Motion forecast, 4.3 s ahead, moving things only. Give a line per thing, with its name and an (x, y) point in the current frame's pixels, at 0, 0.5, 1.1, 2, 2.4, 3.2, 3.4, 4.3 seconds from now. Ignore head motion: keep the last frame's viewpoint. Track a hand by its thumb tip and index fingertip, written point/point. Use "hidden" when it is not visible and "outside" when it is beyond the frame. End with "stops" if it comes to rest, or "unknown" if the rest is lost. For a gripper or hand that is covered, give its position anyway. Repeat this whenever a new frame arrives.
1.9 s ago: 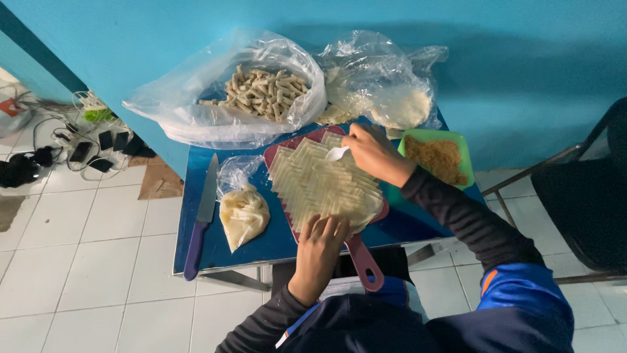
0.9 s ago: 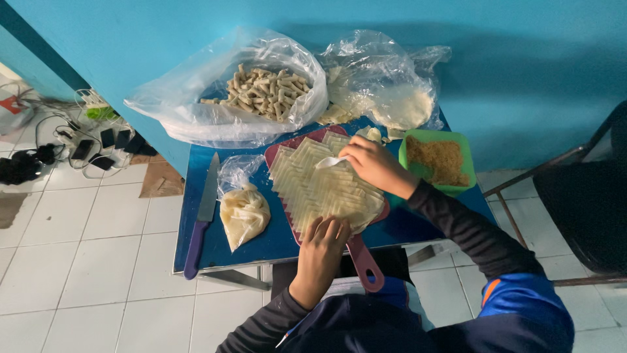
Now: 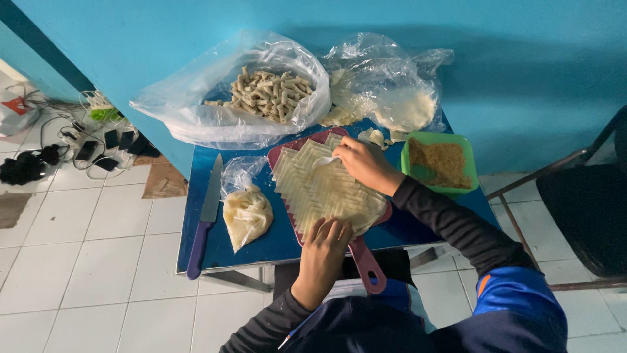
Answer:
white plastic spoon: (325, 161) (325, 150) (319, 134) (321, 142) (317, 129) (319, 130) (322, 140) (328, 154)
right hand: (341, 157)/(336, 155) (341, 145)/(333, 145) (333, 130)/(330, 128) (335, 135)/(329, 135) (332, 122)/(326, 120) (337, 132)/(329, 126) (337, 135)/(330, 132) (340, 146)/(335, 143)

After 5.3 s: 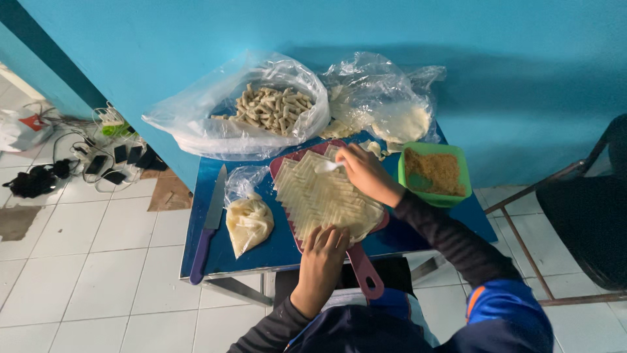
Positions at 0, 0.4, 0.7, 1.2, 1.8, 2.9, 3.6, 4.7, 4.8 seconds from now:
white plastic spoon: (327, 167) (334, 178) (344, 200) (350, 212) (354, 203) (239, 166) stops
left hand: (341, 248)/(346, 230) (343, 249)/(346, 230) (343, 251)/(346, 230) (342, 251)/(344, 228) (351, 259)/(344, 231) (348, 252)/(344, 232) (341, 247)/(340, 236) (336, 245)/(332, 235) (333, 243)/(327, 237)
right hand: (344, 163)/(341, 160) (348, 173)/(345, 171) (359, 192)/(355, 189) (365, 207)/(361, 204) (371, 201)/(368, 197) (252, 160)/(248, 158) (347, 156)/(353, 155) (405, 180)/(405, 176) (410, 177)/(410, 175)

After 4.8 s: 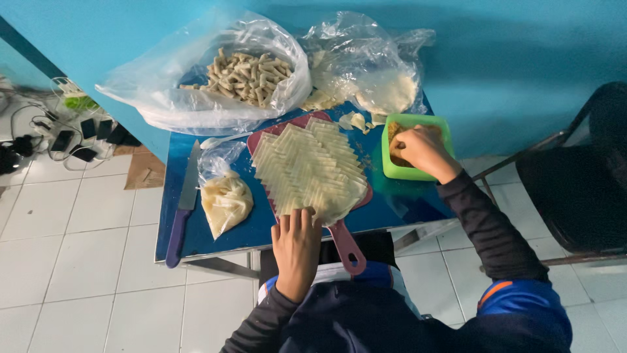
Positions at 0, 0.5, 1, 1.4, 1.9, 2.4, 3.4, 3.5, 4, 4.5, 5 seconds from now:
left hand: (317, 220)/(310, 213) (323, 226)/(308, 223) (316, 226)/(308, 223) (327, 225)/(310, 225) (335, 223)/(313, 225) (324, 222)/(315, 224) (333, 218)/(329, 209) (333, 218)/(330, 208) (335, 218)/(331, 204) (334, 219)/(326, 200) (333, 219)/(323, 203)
right hand: (395, 150)/(395, 148) (388, 148)/(389, 147) (335, 220)/(330, 210) (336, 220)/(329, 212) (340, 211)/(336, 206) (337, 214)/(335, 206) (351, 204)/(355, 198) (350, 203)/(355, 198) (352, 202)/(355, 197) (343, 214)/(341, 201) (346, 206)/(348, 191)

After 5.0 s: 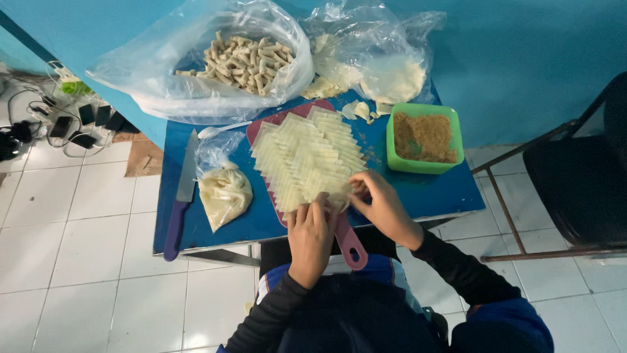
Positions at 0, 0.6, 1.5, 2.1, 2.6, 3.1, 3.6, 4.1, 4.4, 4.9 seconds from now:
small spring roll wrapper: (337, 200) (332, 204) (335, 212) (333, 205) (333, 200) (334, 202) (333, 201) (333, 199) (331, 198) (327, 192)
left hand: (334, 211)/(324, 194) (335, 213)/(325, 196) (334, 222)/(331, 205) (330, 207)/(327, 202) (329, 207)/(330, 197) (327, 220)/(329, 201) (328, 217)/(327, 194) (323, 211)/(325, 194) (323, 210)/(323, 195) (319, 201)/(321, 188)
right hand: (347, 198)/(350, 182) (341, 208)/(342, 191) (351, 212)/(345, 205) (345, 208)/(341, 199) (341, 203)/(339, 194) (345, 210)/(339, 199) (340, 204)/(338, 194) (340, 205)/(339, 196) (339, 201)/(340, 194) (337, 194)/(336, 186)

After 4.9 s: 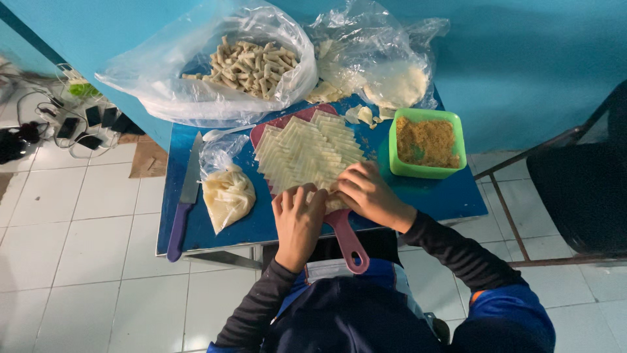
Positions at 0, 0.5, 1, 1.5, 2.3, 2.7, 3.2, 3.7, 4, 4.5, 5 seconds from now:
small spring roll wrapper: (329, 195) (327, 189) (328, 195) (338, 170) hidden hidden hidden hidden hidden hidden hidden
left hand: (322, 205)/(323, 192) (317, 202)/(317, 180) (318, 223)/(324, 200) (319, 221)/(321, 196) (330, 216)/(328, 189) (318, 220)/(321, 199) (319, 209)/(308, 198) (318, 212)/(317, 205) (320, 209)/(312, 206) (324, 211)/(312, 206) (328, 208)/(310, 203)
right hand: (339, 197)/(338, 189) (342, 201)/(332, 187) (339, 193)/(327, 179) (345, 171)/(335, 166) (325, 104)/(319, 81) (413, 143)/(409, 135) (401, 162)/(398, 155) (408, 154)/(406, 151) (415, 140)/(419, 139) (330, 202)/(329, 195) (336, 206)/(330, 198)

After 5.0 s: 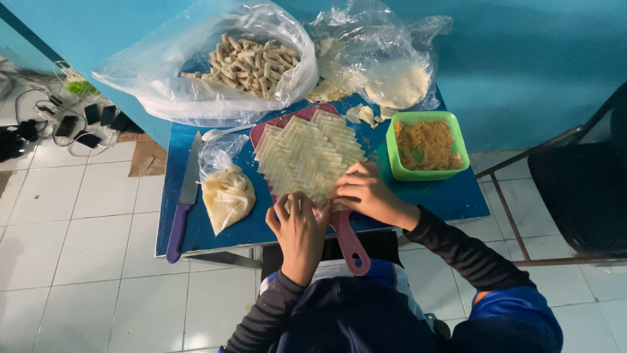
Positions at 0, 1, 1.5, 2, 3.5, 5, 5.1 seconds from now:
small spring roll wrapper: (332, 203) (337, 202) (346, 198) (343, 201) (331, 202) (334, 205) (337, 205)
left hand: (328, 208)/(310, 203) (324, 208)/(316, 202) (332, 202)/(325, 200) (331, 207)/(325, 201) (335, 207)/(323, 193) stops
right hand: (336, 206)/(331, 199) (340, 199)/(339, 193) (352, 188)/(347, 183) (348, 192)/(352, 187) (342, 202)/(339, 195) stops

